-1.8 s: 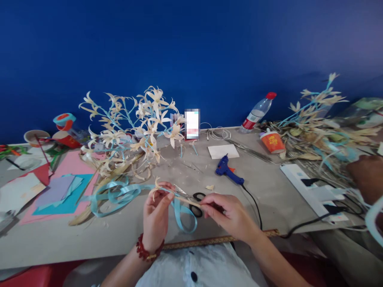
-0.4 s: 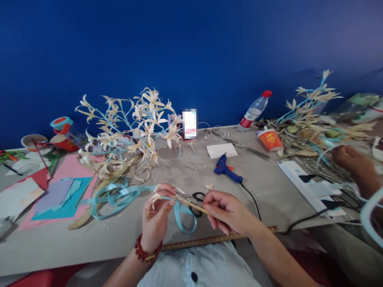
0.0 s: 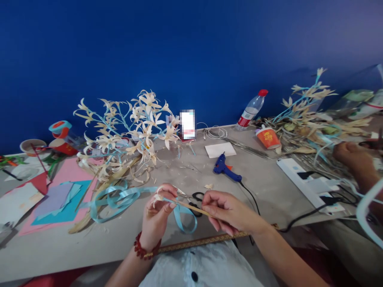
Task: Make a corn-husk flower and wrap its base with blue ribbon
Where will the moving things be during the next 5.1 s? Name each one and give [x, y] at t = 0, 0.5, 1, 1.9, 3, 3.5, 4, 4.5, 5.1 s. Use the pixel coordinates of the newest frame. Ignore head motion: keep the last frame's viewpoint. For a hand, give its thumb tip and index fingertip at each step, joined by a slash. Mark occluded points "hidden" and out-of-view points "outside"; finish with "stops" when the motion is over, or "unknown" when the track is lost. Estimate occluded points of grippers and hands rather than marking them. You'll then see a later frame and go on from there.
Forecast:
small corn-husk flower with blue stem: [160, 198] [163, 193] [161, 192] [159, 194] [159, 195] [161, 195] [161, 194] [163, 193] [163, 185]
thin wooden stick: [208, 214] [211, 219] [210, 218] [207, 211] [206, 210] [206, 215] [207, 219] [211, 226] [206, 236]
left hand: [174, 202]/[175, 204] [175, 203]/[175, 204] [173, 200]/[173, 202] [171, 199]/[169, 198] [173, 200]/[172, 202] [173, 201]/[173, 202] [175, 203]/[174, 204] [175, 204]/[174, 205] [173, 193]/[171, 195]
right hand: [201, 206]/[207, 212] [200, 209]/[203, 214] [201, 212]/[204, 215] [203, 212]/[201, 213] [203, 210]/[202, 214] [199, 211]/[202, 221] [198, 211]/[201, 224] [197, 213]/[198, 228] [201, 227]/[204, 239]

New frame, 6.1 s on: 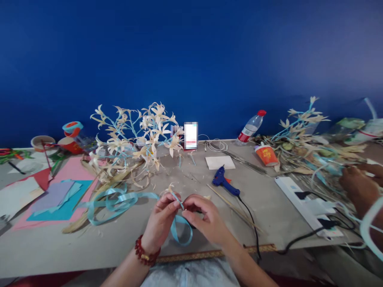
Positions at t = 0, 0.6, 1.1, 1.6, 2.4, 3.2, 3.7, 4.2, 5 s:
small corn-husk flower with blue stem: [172, 191] [175, 192] [184, 191] [195, 192] [196, 192] [197, 195] [195, 192] [191, 161] hidden
left hand: [178, 202]/[177, 202] [181, 203]/[179, 203] [184, 203]/[184, 203] [184, 203]/[188, 207] [183, 203]/[191, 208] [186, 206]/[190, 217] [185, 206]/[189, 208] [179, 204]/[180, 208] [172, 200]/[173, 210]
right hand: [184, 210]/[184, 211] [182, 211]/[185, 208] [184, 202]/[185, 200] [187, 199]/[191, 200] [187, 196]/[195, 199] [186, 200]/[193, 203] [185, 199]/[194, 204] [192, 171]/[194, 172] [178, 182]/[176, 181]

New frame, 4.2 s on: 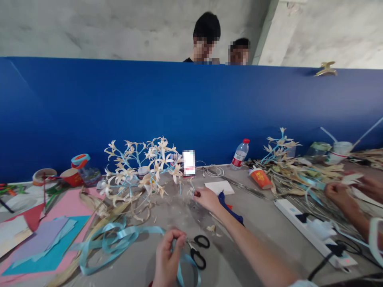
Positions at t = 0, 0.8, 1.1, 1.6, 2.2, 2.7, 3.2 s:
left hand: [183, 234]/[185, 240] [176, 230]/[177, 243] [181, 229]/[181, 227] [185, 225]/[184, 234] [186, 227]/[185, 239] [186, 227]/[189, 228] [187, 231]/[190, 234]
right hand: [193, 197]/[195, 199] [181, 210]/[179, 208] [189, 221]/[180, 221] [192, 226]/[185, 228] [192, 233]/[189, 239] [197, 227]/[195, 233] [193, 232]/[194, 240]

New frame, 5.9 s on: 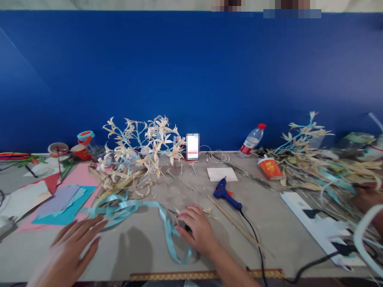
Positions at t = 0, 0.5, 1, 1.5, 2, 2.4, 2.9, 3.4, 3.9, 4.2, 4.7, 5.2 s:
small corn-husk flower with blue stem: hidden [149, 174] [170, 193] [191, 186] [183, 173] [181, 180] stops
long light-blue ribbon: [121, 209] [121, 209] [121, 209] [121, 209] [121, 209] [121, 209] [121, 209] [121, 209] [115, 206] [115, 203] [120, 195] [120, 195]
left hand: [95, 239]/[106, 224] [153, 179]/[153, 178] [167, 188]/[165, 195] [164, 189]/[167, 195] [170, 203]/[171, 211] [160, 194]/[163, 199] [159, 199]/[175, 200] [195, 245]/[204, 221] [177, 241]/[187, 226] [141, 213]/[147, 213] [177, 233]/[178, 202] [180, 207]/[184, 201]
right hand: [177, 227]/[177, 223] [185, 217]/[183, 220] [180, 207]/[179, 195] [191, 189]/[190, 192] [186, 174]/[186, 170] [194, 179]/[193, 180] [169, 209]/[170, 208] [172, 237]/[169, 231] [197, 201]/[193, 192] [204, 199]/[201, 194] [180, 220]/[171, 214] [182, 223]/[174, 197]

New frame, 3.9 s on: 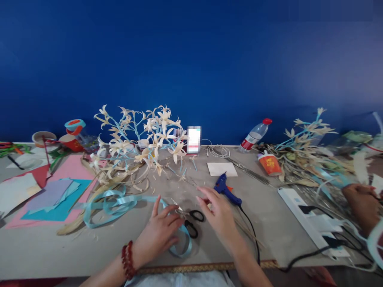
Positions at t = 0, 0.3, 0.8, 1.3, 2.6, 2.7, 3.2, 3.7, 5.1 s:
long light-blue ribbon: [114, 206] [115, 201] [120, 198] stops
left hand: [180, 237]/[190, 223] [141, 209]/[148, 209] [181, 232]/[182, 200] [184, 205]/[188, 199] [174, 204]/[179, 200] [176, 205]/[183, 202] [144, 193]/[137, 179] [188, 207]/[193, 203] [176, 197]/[178, 189]
right hand: [201, 198]/[197, 189] [208, 197]/[204, 190] [185, 222]/[175, 214] [189, 226]/[178, 196] [198, 195]/[201, 202] [195, 196]/[201, 204] [218, 187]/[219, 200] [194, 196]/[189, 216] [189, 202]/[186, 198]

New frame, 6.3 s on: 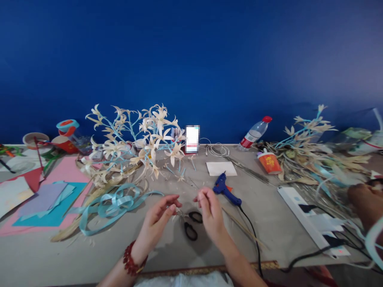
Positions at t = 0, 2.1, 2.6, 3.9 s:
right hand: [201, 194]/[198, 199] [196, 198]/[202, 206] [192, 209]/[190, 211] [228, 189]/[227, 190]

